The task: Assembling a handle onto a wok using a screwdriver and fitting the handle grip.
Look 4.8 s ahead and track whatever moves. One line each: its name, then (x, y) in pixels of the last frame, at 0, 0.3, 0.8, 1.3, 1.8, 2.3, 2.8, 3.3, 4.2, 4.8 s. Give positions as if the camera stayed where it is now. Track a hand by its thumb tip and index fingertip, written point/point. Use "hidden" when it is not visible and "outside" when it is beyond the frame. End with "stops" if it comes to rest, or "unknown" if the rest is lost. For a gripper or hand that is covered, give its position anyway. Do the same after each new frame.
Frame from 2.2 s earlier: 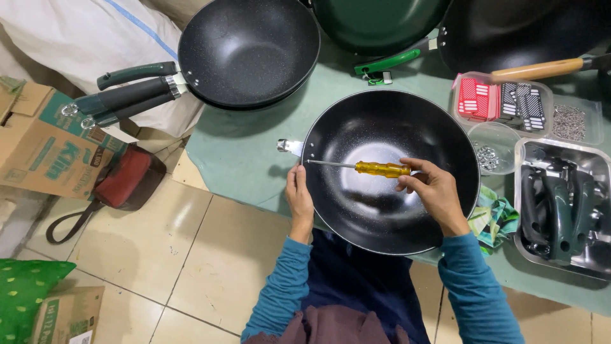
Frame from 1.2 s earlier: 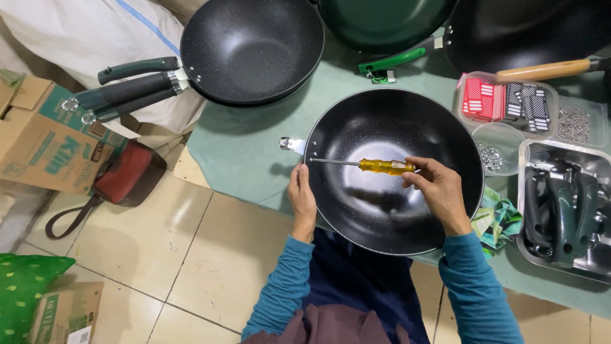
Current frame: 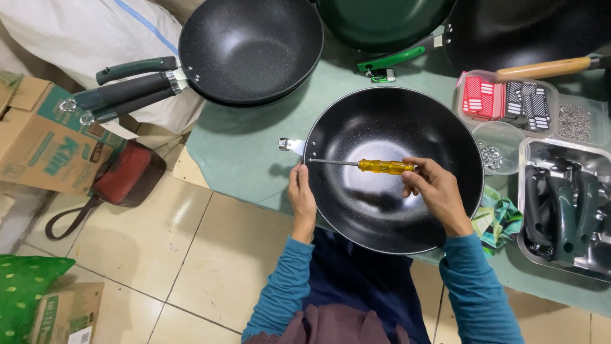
yellow-handled screwdriver: (367, 165) (366, 166) (366, 167) (366, 169) (366, 170) (367, 170) (371, 172) (380, 167) (517, 233) (504, 243)
left hand: (301, 167)/(304, 162) (301, 166)/(303, 160) (299, 166)/(304, 162) (301, 168)/(306, 165) (300, 166)/(302, 160) (301, 167)/(303, 162) (299, 173)/(290, 164) (350, 161)/(341, 153) (528, 216)/(522, 196) (476, 234)/(492, 212)
right hand: (404, 173)/(404, 160) (404, 173)/(402, 162) (402, 176)/(401, 164) (401, 180)/(402, 167) (400, 179)/(400, 167) (398, 181)/(401, 169) (404, 182)/(404, 170) (411, 185)/(413, 173) (515, 272)/(518, 257) (506, 277)/(505, 266)

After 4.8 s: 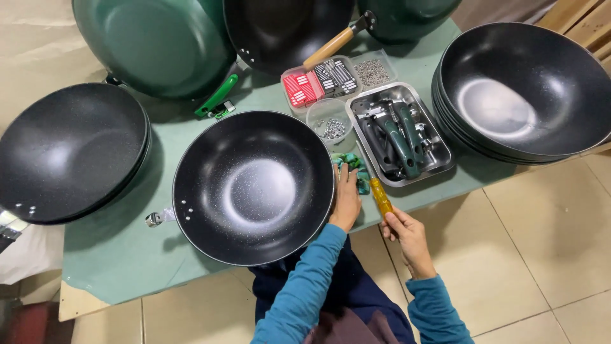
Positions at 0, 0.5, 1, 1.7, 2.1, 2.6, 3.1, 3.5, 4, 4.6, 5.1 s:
yellow-handled screwdriver: (377, 187) (369, 177) (363, 171) stops
left hand: (358, 193)/(356, 170) (346, 189)/(356, 165) (356, 193)/(358, 172) (364, 198)/(369, 173) (347, 187)/(346, 164) (328, 213)/(327, 183) (307, 251)/(318, 224) (308, 252)/(308, 234) (311, 247)/(312, 232) (308, 253)/(305, 238) (310, 247)/(306, 234)
right hand: (388, 214)/(386, 205) (376, 197)/(375, 192) (368, 190)/(374, 182) (377, 193)/(377, 184) (364, 165)/(359, 158) (322, 142)/(320, 136) (319, 152)/(319, 143) (327, 171)/(327, 158) (328, 199)/(333, 183) (324, 158)/(323, 153) (325, 215)/(330, 210)

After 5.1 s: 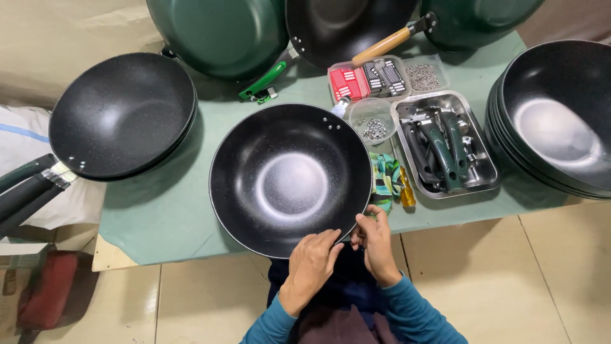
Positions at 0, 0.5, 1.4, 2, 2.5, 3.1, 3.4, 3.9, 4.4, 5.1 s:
dark green pan handle: (442, 154) (442, 154) (442, 154) (442, 154) (442, 154) (442, 154) (443, 151) (453, 139) (433, 133) (409, 142)
dark curved pan handle: (456, 141) (456, 141) (456, 141) (456, 141) (456, 141) (456, 141) (456, 141) (463, 128) (445, 123) (426, 127)
left hand: (340, 244)/(339, 231) (316, 259)/(318, 245) (335, 247)/(337, 236) (334, 248)/(334, 236) (390, 211)/(398, 188) (390, 206)/(395, 190) stops
right hand: (359, 215)/(365, 211) (369, 165)/(369, 160) (349, 225)/(356, 235) (392, 212)/(387, 205) (399, 198)/(395, 189) (438, 176)/(443, 168) (436, 172)/(452, 153) (452, 158)/(464, 142) (427, 147)/(448, 134) (403, 169)/(420, 142)

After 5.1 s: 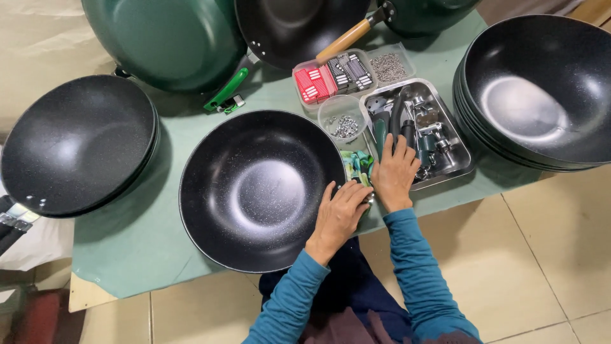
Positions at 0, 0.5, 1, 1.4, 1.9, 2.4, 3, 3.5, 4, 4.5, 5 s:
black cylindrical handle grip: (409, 134) (409, 134) (409, 134) (411, 135) (413, 132) (440, 133) (415, 191) (397, 249) (405, 278) (415, 288) (407, 278)
dark green pan handle: (381, 137) (382, 135) (385, 150) stops
dark curved pan handle: (396, 119) (397, 117) (402, 132) stops
left hand: (368, 205)/(372, 188) (369, 206)/(373, 188) (368, 205)/(372, 188) (369, 206)/(372, 189) (368, 207)/(371, 190) (365, 207)/(371, 188) (363, 209)/(366, 189) (363, 212)/(367, 194) (359, 232)/(365, 214) stops
right hand: (379, 164)/(392, 136) (378, 153)/(389, 132) (422, 146)/(421, 140) (406, 151)/(417, 150) (407, 147)/(414, 151) (436, 136)/(440, 132) (426, 184)/(414, 180) (411, 223)/(397, 211) (425, 270)/(419, 245) (446, 270)/(433, 253) (443, 263)/(429, 249)

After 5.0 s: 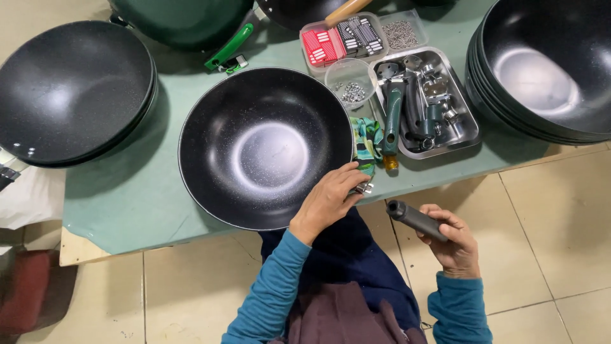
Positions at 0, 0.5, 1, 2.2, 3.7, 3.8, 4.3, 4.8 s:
black wok with metal handle bracket: (265, 149) (266, 149) (266, 149) (261, 151) (260, 151) (260, 151) (260, 151) (249, 152)
black cylindrical handle grip: (419, 221) (417, 208) (415, 206) (426, 200) (412, 186) (414, 186) (412, 189) (402, 183)
left hand: (365, 196)/(368, 178) (364, 197)/(369, 177) (363, 196)/(369, 177) (363, 183)/(368, 164) (365, 185)/(368, 164) (364, 185)/(367, 164) (365, 185)/(368, 164) (354, 179)/(356, 159)
right hand: (444, 229)/(431, 215) (425, 223)/(425, 202) (420, 222)/(419, 202) (444, 209)/(445, 195) (435, 193)/(439, 184) (437, 193)/(442, 184) (434, 197)/(438, 189) (422, 191)/(429, 183)

